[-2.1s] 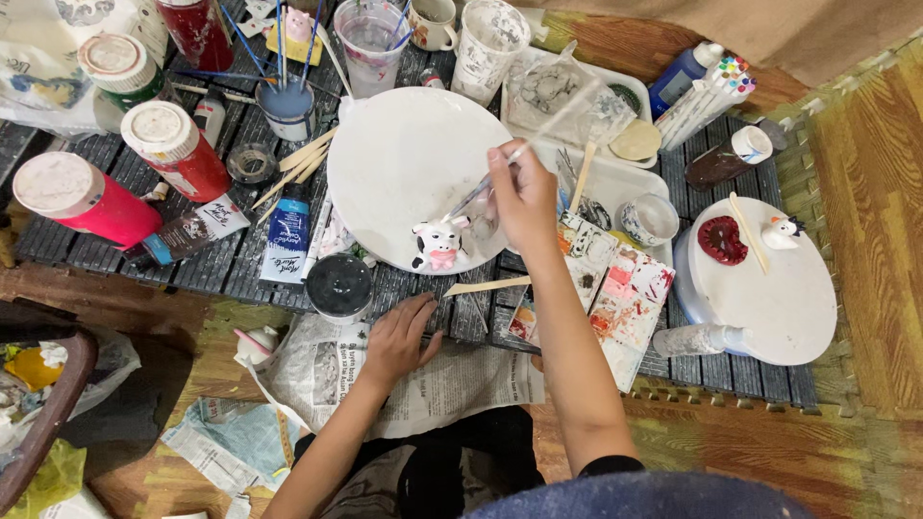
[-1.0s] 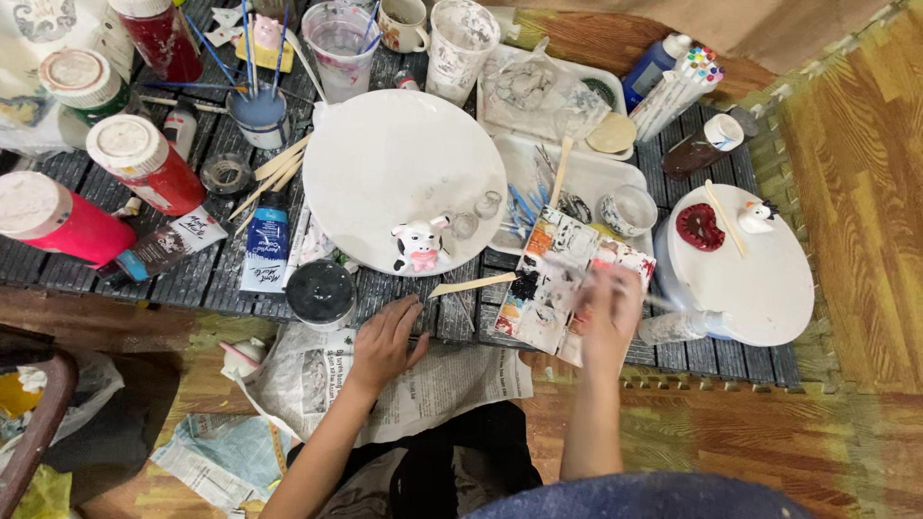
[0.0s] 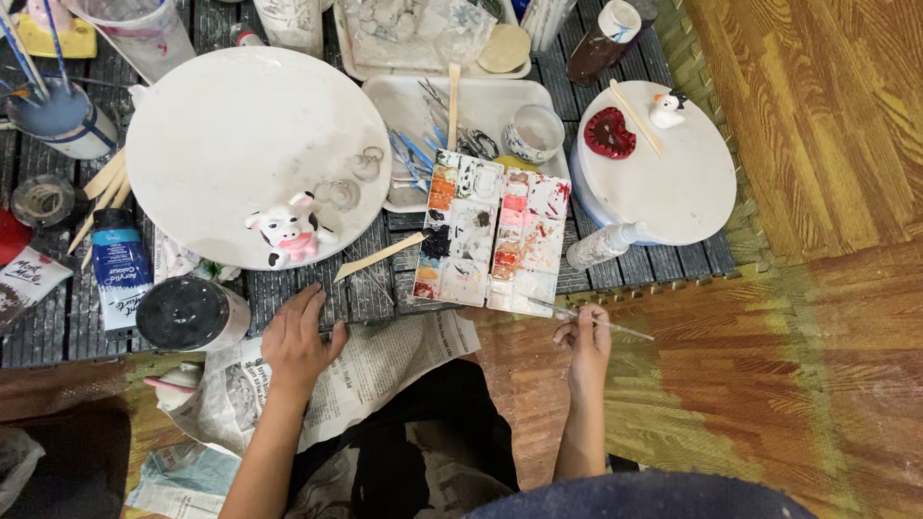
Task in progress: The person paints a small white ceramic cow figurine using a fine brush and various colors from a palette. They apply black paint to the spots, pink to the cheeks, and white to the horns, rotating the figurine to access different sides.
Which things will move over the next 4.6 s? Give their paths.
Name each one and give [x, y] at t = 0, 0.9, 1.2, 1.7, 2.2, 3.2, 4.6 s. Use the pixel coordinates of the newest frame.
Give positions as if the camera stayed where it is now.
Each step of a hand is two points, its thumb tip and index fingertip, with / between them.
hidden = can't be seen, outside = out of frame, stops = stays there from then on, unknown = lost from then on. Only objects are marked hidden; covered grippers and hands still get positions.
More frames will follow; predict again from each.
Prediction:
fine paintbrush: [591, 320] [599, 314] [607, 314] [622, 319] [624, 324] [415, 278] [409, 285]
left hand: [338, 315]/[318, 291] [338, 313]/[319, 290] [336, 313]/[317, 290] [339, 317]/[320, 290] [327, 324]/[302, 301] [318, 316]/[261, 291] [319, 315]/[264, 289]
right hand: [587, 311]/[580, 311] [590, 314]/[592, 311] [596, 310]/[594, 312] [600, 312]/[605, 312] [616, 311]/[615, 313] [413, 279]/[414, 274] [388, 279]/[391, 271]

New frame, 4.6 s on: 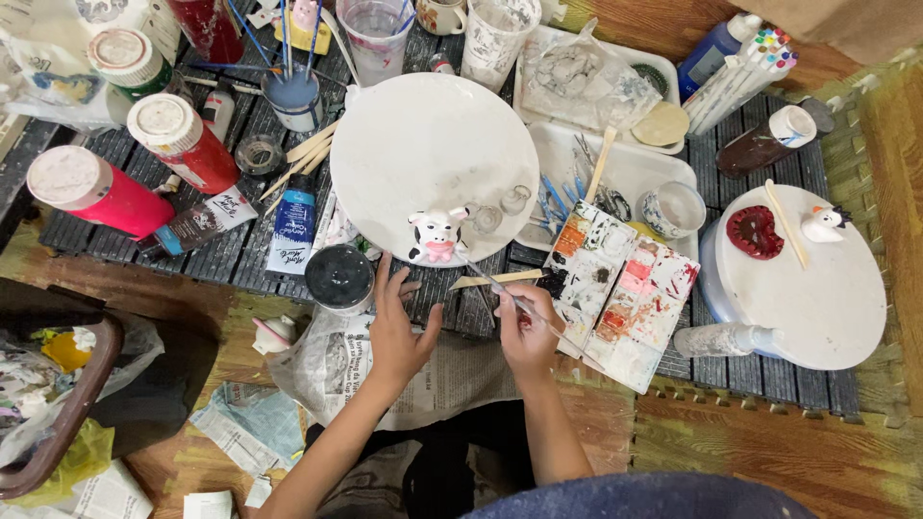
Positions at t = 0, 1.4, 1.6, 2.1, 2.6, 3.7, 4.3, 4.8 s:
fine paintbrush: [522, 306] [530, 289] [533, 292] [541, 298] [538, 302] [509, 299] [549, 310] [551, 320]
ceramic cow figurine with pink snout: [437, 234] [437, 234] [437, 234] [437, 234] [419, 230] [377, 203] [424, 230] [446, 235]
left hand: [436, 305]/[403, 269] [436, 304]/[405, 270] [436, 305]/[405, 270] [436, 303]/[401, 264] [444, 309]/[400, 259] [439, 300]/[392, 248] [424, 310]/[385, 263] [443, 314]/[408, 257]
right hand: [505, 294]/[510, 288] [511, 280]/[516, 276] [520, 286]/[523, 284] [525, 291]/[529, 288] [514, 290]/[519, 285] [475, 289]/[484, 283] [533, 298]/[536, 294] [537, 308]/[540, 305]

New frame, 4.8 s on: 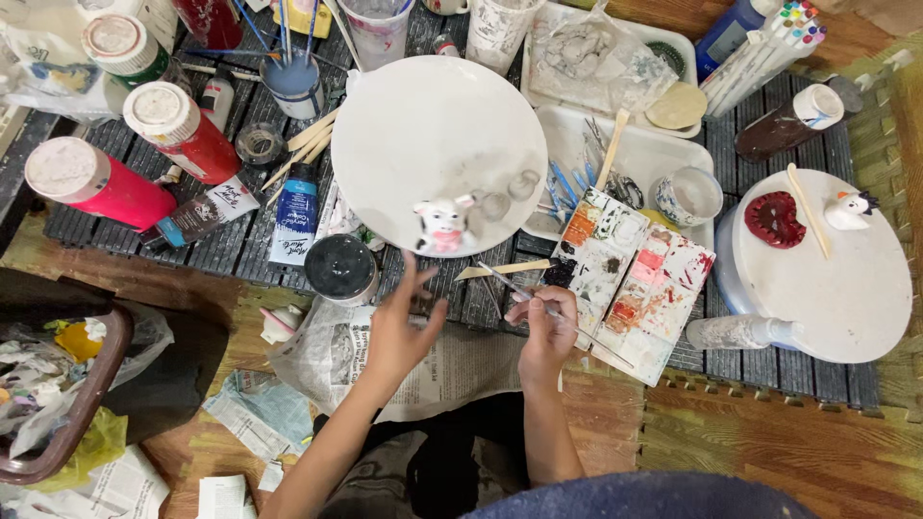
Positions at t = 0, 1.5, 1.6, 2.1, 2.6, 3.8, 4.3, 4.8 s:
fine paintbrush: [551, 311] [537, 219] [541, 219] [543, 222] [545, 216] [698, 426] [729, 430] [730, 431]
ceramic cow figurine with pink snout: [443, 225] [531, 142] stops
left hand: [440, 306]/[404, 248] [464, 284]/[462, 242] [465, 284]/[462, 243] [465, 285]/[462, 242] [466, 283]/[463, 242] stops
right hand: [536, 300]/[539, 296] [545, 229]/[549, 229] [547, 227]/[550, 225] [545, 226]/[550, 222] [549, 224]/[552, 221] [682, 414]/[683, 409] [699, 406]/[700, 407] [707, 407]/[705, 405]

